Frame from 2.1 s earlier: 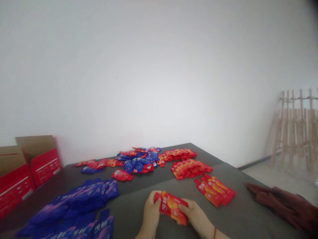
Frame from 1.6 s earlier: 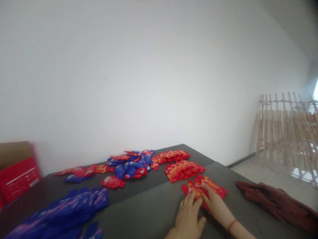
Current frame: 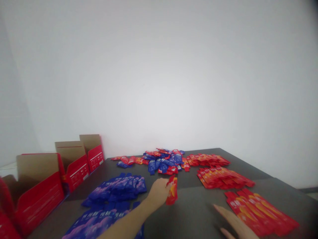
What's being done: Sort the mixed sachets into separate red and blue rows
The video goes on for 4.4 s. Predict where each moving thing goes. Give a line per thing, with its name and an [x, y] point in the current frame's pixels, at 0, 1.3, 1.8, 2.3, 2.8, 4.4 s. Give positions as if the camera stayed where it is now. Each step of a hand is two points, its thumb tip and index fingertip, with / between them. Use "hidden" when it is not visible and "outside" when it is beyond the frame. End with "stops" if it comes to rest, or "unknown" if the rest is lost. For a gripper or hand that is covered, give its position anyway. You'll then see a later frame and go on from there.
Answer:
red sachet: [172, 191] [182, 219] [222, 211] [238, 212] [232, 201] [236, 209]
left hand: [171, 183]/[171, 189] [169, 226]/[179, 215] [204, 207]/[214, 201] outside/[240, 206] [266, 233]/[251, 208] unknown
right hand: [223, 228]/[215, 207] [190, 225]/[179, 215] [238, 227]/[220, 210] [248, 224]/[237, 202] [251, 211]/[247, 198] [175, 171]/[171, 168]

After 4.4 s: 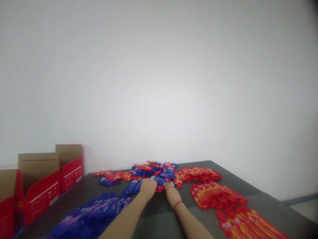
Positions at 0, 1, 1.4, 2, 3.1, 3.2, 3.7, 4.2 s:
red sachet: [162, 188] [182, 226] outside outside [231, 237] [228, 233] stops
blue sachet: hidden outside [156, 231] [159, 236] [159, 236] [162, 233] outside outside
right hand: [167, 189]/[162, 185] [178, 216]/[176, 218] [182, 238]/[177, 216] outside outside/[228, 237] outside/[222, 234] outside outside

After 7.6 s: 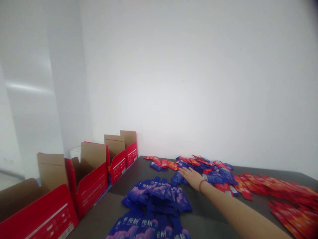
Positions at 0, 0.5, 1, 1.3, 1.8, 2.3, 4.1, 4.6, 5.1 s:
blue sachet: [177, 178] [184, 180] outside outside outside outside hidden hidden hidden
blue sachet: [186, 179] [193, 178] outside outside outside outside hidden hidden hidden
bunch of blue sachets: [158, 196] [158, 196] [158, 196] [158, 196] [158, 196] [158, 196] [156, 192] [158, 185] [163, 180]
right hand: [188, 178]/[178, 175] [190, 180]/[184, 180] outside outside/[230, 236] outside outside [164, 195]/[169, 186] [161, 194]/[169, 181] [164, 185]/[171, 178]

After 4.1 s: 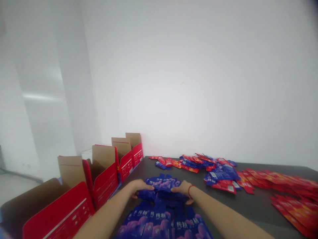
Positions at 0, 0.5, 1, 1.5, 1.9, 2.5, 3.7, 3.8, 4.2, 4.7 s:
bunch of blue sachets: [162, 189] [164, 183] [168, 178] [169, 184] [169, 186] [170, 187] [170, 183] [170, 183] [167, 182] [166, 181]
left hand: [154, 189]/[146, 188] [160, 187]/[154, 176] [164, 182]/[158, 174] [169, 192]/[164, 176] [170, 212]/[172, 185] [165, 207]/[171, 185] [166, 196]/[171, 182] [167, 193]/[170, 180] [189, 210]/[188, 193] [184, 197]/[181, 184]
right hand: [169, 191]/[173, 183] [167, 191]/[174, 179] [169, 183]/[175, 176] [167, 185]/[167, 169] [171, 182]/[168, 171] [177, 176]/[172, 170] [180, 180]/[176, 172] stops

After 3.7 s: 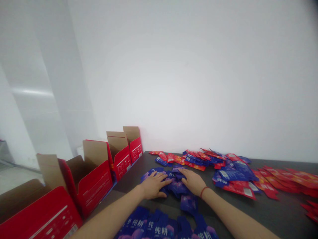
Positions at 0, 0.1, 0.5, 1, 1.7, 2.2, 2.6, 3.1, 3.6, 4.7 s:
left hand: [166, 198]/[172, 181] [168, 195]/[171, 179] [194, 219]/[193, 196] [188, 200]/[185, 184] [157, 192]/[154, 170] [169, 202]/[172, 177] [177, 203]/[175, 175] [181, 199]/[182, 184] [187, 200]/[188, 179] [160, 196]/[167, 177]
right hand: [183, 179]/[178, 170] [183, 178]/[178, 169] [184, 177]/[178, 169] [183, 178]/[177, 170] [168, 190]/[164, 179] [180, 171]/[178, 168] [184, 179]/[188, 179] [190, 182]/[189, 179] [185, 185]/[185, 181] [182, 200]/[179, 182]

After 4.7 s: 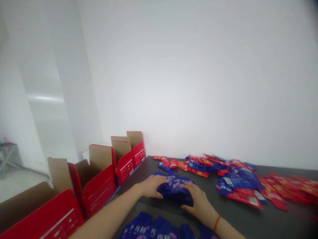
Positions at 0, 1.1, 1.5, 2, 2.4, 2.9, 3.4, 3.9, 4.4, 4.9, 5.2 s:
row of blue sachets: [161, 230] [161, 230] [161, 230] [161, 230] [161, 230] outside outside [182, 229] stops
left hand: [164, 202]/[171, 182] [151, 199]/[153, 175] [153, 192]/[156, 173] [173, 183]/[172, 174] outside/[166, 211] outside outside/[148, 224] [168, 195]/[174, 178] [185, 205]/[186, 193] [191, 202]/[186, 183] [192, 210]/[187, 186]
right hand: [186, 207]/[182, 188] [185, 208]/[181, 188] [183, 206]/[181, 187] [183, 204]/[181, 187] outside/[182, 209] outside outside/[175, 234] [187, 176]/[188, 172] [184, 181]/[185, 176] [186, 188]/[182, 179] [189, 185]/[184, 177]

